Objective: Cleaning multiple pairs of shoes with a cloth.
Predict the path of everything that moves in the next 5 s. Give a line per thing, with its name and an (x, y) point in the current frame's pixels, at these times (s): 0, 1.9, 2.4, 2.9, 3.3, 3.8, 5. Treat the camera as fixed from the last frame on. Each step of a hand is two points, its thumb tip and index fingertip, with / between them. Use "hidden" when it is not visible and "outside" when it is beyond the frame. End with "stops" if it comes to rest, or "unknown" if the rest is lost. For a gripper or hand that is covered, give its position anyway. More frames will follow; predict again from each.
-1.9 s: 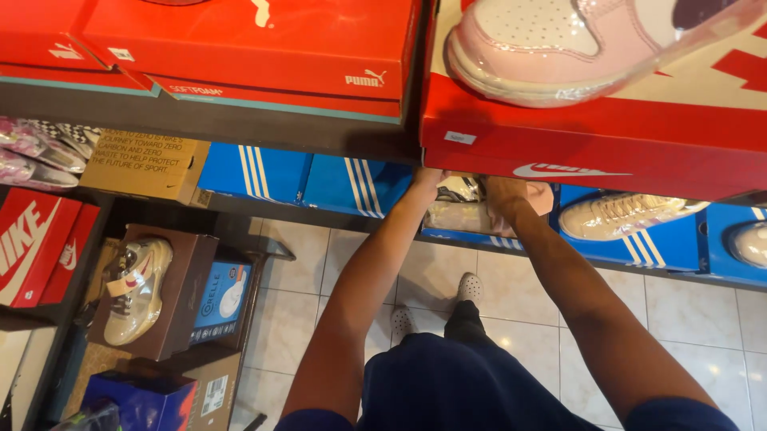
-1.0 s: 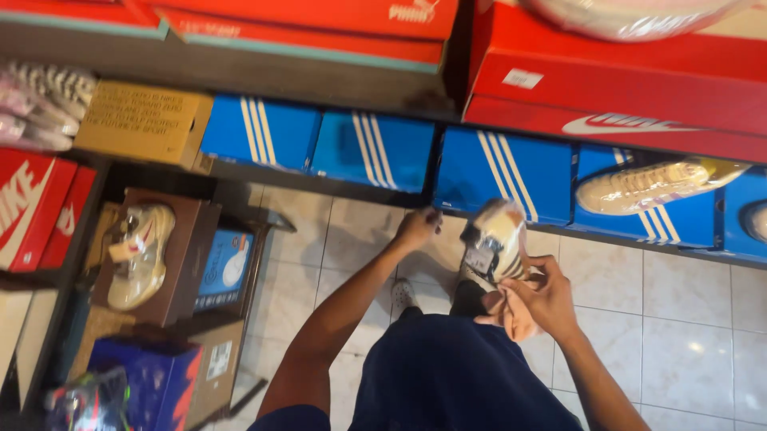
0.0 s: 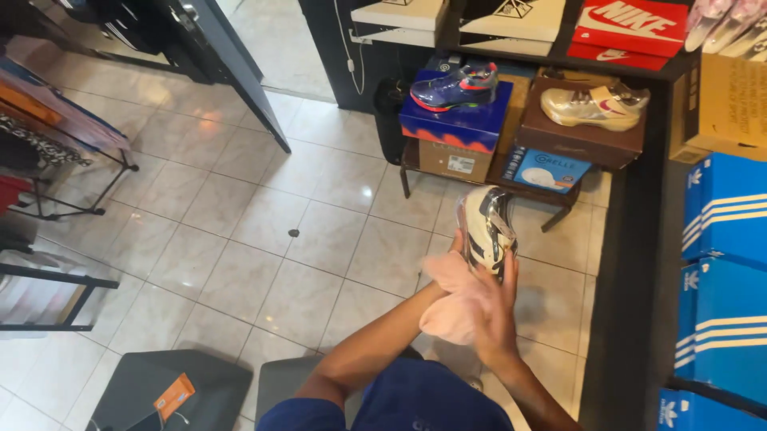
pink cloth: (453, 302) (373, 201) (429, 206) (454, 229) (477, 261) (430, 259) (468, 276)
cream sneaker with black stripes and gum sole: (488, 231) (422, 202) (393, 238) (457, 232) (520, 209) (479, 234) (450, 225)
left hand: (460, 228)/(495, 234) (401, 211)/(416, 214) (421, 215)/(438, 214) (460, 204)/(483, 230) (486, 202)/(511, 205) (490, 209)/(506, 220) (466, 226)/(486, 241)
right hand: (496, 288)/(509, 256) (373, 208)/(370, 193) (437, 194)/(437, 174) (419, 266)/(449, 211) (493, 249)/(542, 257) (458, 261)/(474, 265) (498, 282)/(497, 283)

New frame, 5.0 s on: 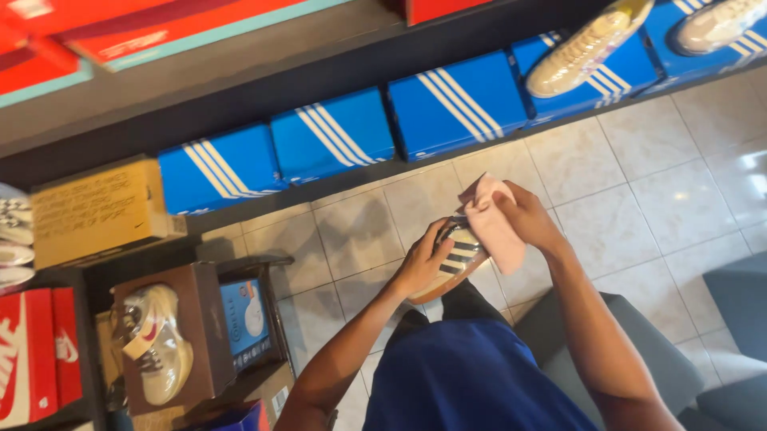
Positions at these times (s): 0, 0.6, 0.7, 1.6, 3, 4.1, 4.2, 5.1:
pink cloth: (494, 224) (505, 168) (489, 185) (474, 173) (373, 152) (355, 134) (355, 137) (454, 271)
cream sneaker with black stripes and gum sole: (453, 256) (500, 149) (503, 131) (462, 79) (475, 56) stops
white sneaker with black stripes and dark sole: hidden hidden hidden hidden hidden (315, 127) (319, 126) (393, 195)
lighter blue Adidas shoebox: (332, 135) (332, 135) (332, 135) (332, 135) (332, 135) (322, 155) (324, 157) (342, 105)
left hand: (452, 240)/(452, 219) (472, 157)/(469, 146) (480, 142)/(474, 132) (429, 117)/(417, 89) (308, 176)/(318, 178) (273, 107)/(291, 116) (278, 111)/(294, 121) (373, 184)/(404, 178)
right hand: (493, 196)/(489, 198) (516, 155)/(535, 139) (506, 168)/(520, 153) (486, 155)/(480, 159) (375, 149)/(376, 151) (352, 121)/(354, 115) (352, 130)/(354, 112) (422, 217)/(417, 235)

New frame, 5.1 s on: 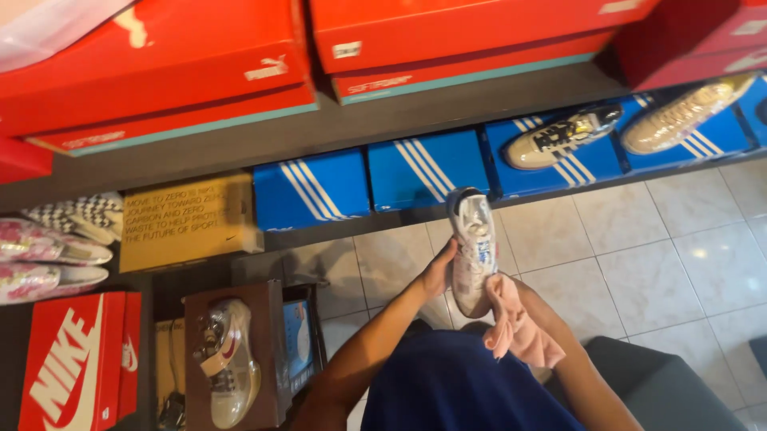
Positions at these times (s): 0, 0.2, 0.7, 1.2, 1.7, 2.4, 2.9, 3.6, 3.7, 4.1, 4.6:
pink cloth: (515, 323) (525, 277) (518, 293) (631, 287) (621, 302) (634, 341) (621, 339) (617, 313) (625, 325) (620, 303) (589, 299)
white sneaker with black stripes and dark sole: (472, 251) (471, 237) (545, 255) (640, 334) (627, 359) (689, 323) (666, 295) (737, 338) (742, 325) (667, 350) (646, 323)
left hand: (455, 242)/(479, 235) (450, 223)/(479, 221) (508, 252)/(525, 266) (589, 296)/(595, 306) (579, 322)/(582, 313) (604, 297)/(574, 271) (568, 272)/(604, 279) (612, 293)/(630, 329) (622, 299)/(631, 328) (606, 319)/(598, 315) (564, 293)/(560, 282)
right hand: (481, 268)/(473, 285) (535, 263)/(526, 254) (521, 327)/(507, 291) (641, 318)/(614, 284) (634, 309)/(612, 293) (615, 360)/(623, 309) (611, 378)/(598, 333) (625, 341)/(602, 309) (617, 350)/(594, 321) (612, 299)/(609, 304) (581, 291)/(582, 283)

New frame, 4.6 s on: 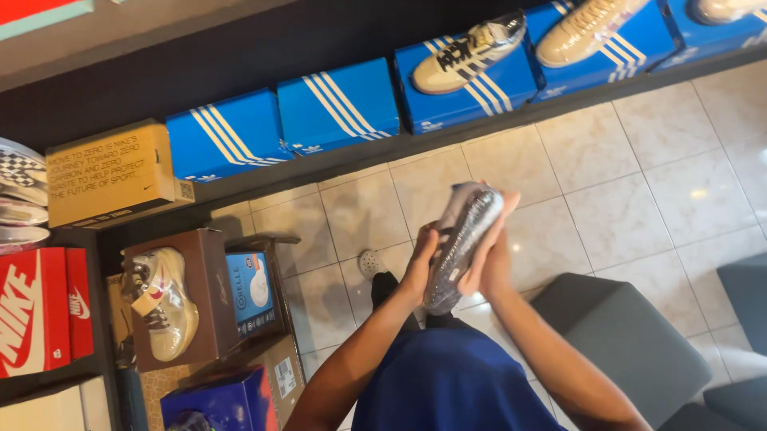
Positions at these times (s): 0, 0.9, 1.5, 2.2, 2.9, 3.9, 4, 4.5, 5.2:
pink cloth: (489, 239) (378, 232) (429, 227) (371, 186) (270, 128) (240, 128) (265, 118) (275, 118) (260, 165)
white sneaker with black stripes and dark sole: (460, 245) (313, 105) (299, 89) stops
blue Adidas shoebox: (226, 135) (226, 135) (226, 135) (226, 135) (226, 135) (226, 135) (226, 135) (226, 135) (258, 136)
left hand: (439, 226)/(450, 219) (344, 131)/(333, 98) (357, 169)/(375, 150) (333, 226)/(337, 213) (278, 227)/(279, 221) (252, 208)/(255, 199) (249, 208)/(252, 199) (241, 211)/(244, 203) (226, 166)/(247, 175)
right hand: (479, 231)/(487, 224) (382, 236)/(390, 214) (438, 225)/(443, 211) (376, 174)/(376, 170) (280, 154)/(271, 136) (230, 162)/(221, 125) (243, 143)/(235, 106) (259, 144)/(249, 114) (268, 153)/(259, 161)

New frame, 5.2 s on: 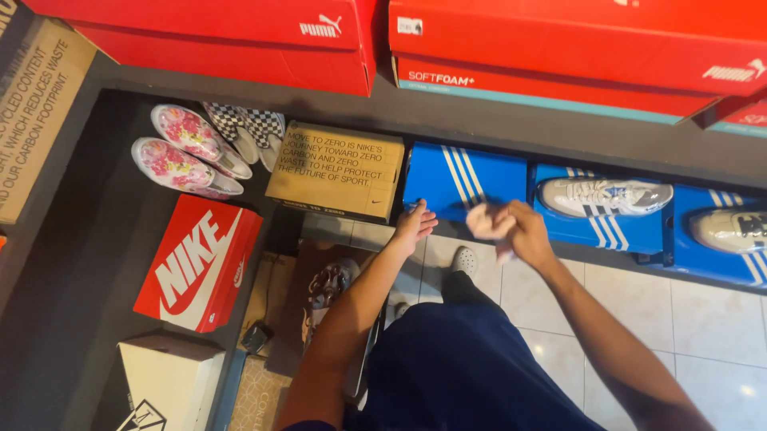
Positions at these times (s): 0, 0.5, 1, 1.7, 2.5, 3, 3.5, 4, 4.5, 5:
pink cloth: (489, 224) (479, 261) (491, 195) (502, 202) (524, 242) (544, 364) (577, 350) outside outside outside
white sneaker with leopard-print heel: hidden hidden (453, 173) (480, 182) (505, 198) (514, 278) (533, 316) (685, 393) outside outside
blue Adidas shoebox: (465, 182) (460, 182) (457, 189) (485, 175) (492, 185) (510, 194) stops
left hand: (424, 197)/(429, 209) (420, 161)/(423, 178) (428, 142)/(431, 146) (443, 144)/(442, 160) (440, 164)/(439, 175) (450, 233)/(449, 220) (521, 292)/(534, 279) (660, 376)/(681, 392) (710, 428)/outside (670, 426)/outside
right hand: (502, 217)/(493, 222) (467, 225)/(470, 232) (470, 175)/(471, 170) (510, 184)/(519, 176) (533, 220)/(537, 208) (546, 318)/(554, 304) (609, 321)/(593, 302) outside/(721, 425) outside outside

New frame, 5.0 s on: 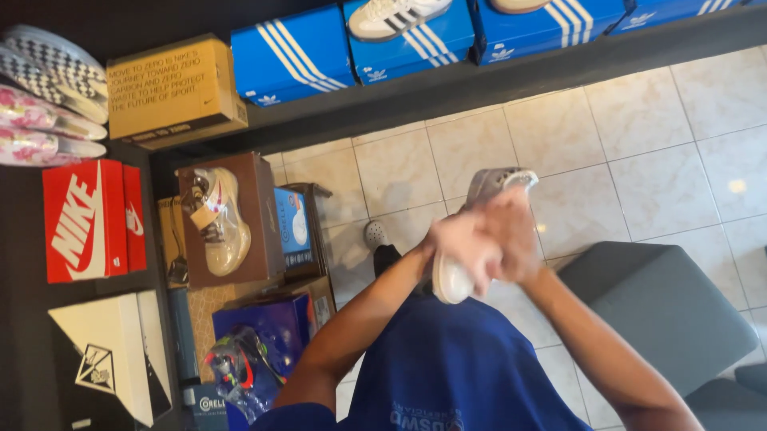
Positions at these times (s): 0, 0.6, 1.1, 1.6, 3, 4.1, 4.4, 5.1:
pink cloth: (473, 243) (415, 209) (408, 183) (458, 110) (401, 191) (408, 127) (408, 110) (415, 141)
white sneaker with leopard-print heel: (477, 233) (418, 226) (399, 230) (389, 184) (394, 158) (406, 188) (406, 189) (401, 199)
left hand: (472, 213)/(486, 227) (415, 202)/(432, 214) (412, 190)/(416, 170) (345, 162)/(381, 112) (365, 143)/(389, 133) (379, 141)/(397, 133) (397, 157)/(384, 137) (415, 188)/(382, 124)
right hand: (488, 266)/(474, 230) (440, 222)/(425, 185) (407, 189)/(395, 155) (429, 152)/(427, 139) (395, 222)/(415, 157) (416, 188)/(395, 142) (416, 164)/(393, 122) (403, 168)/(399, 144)

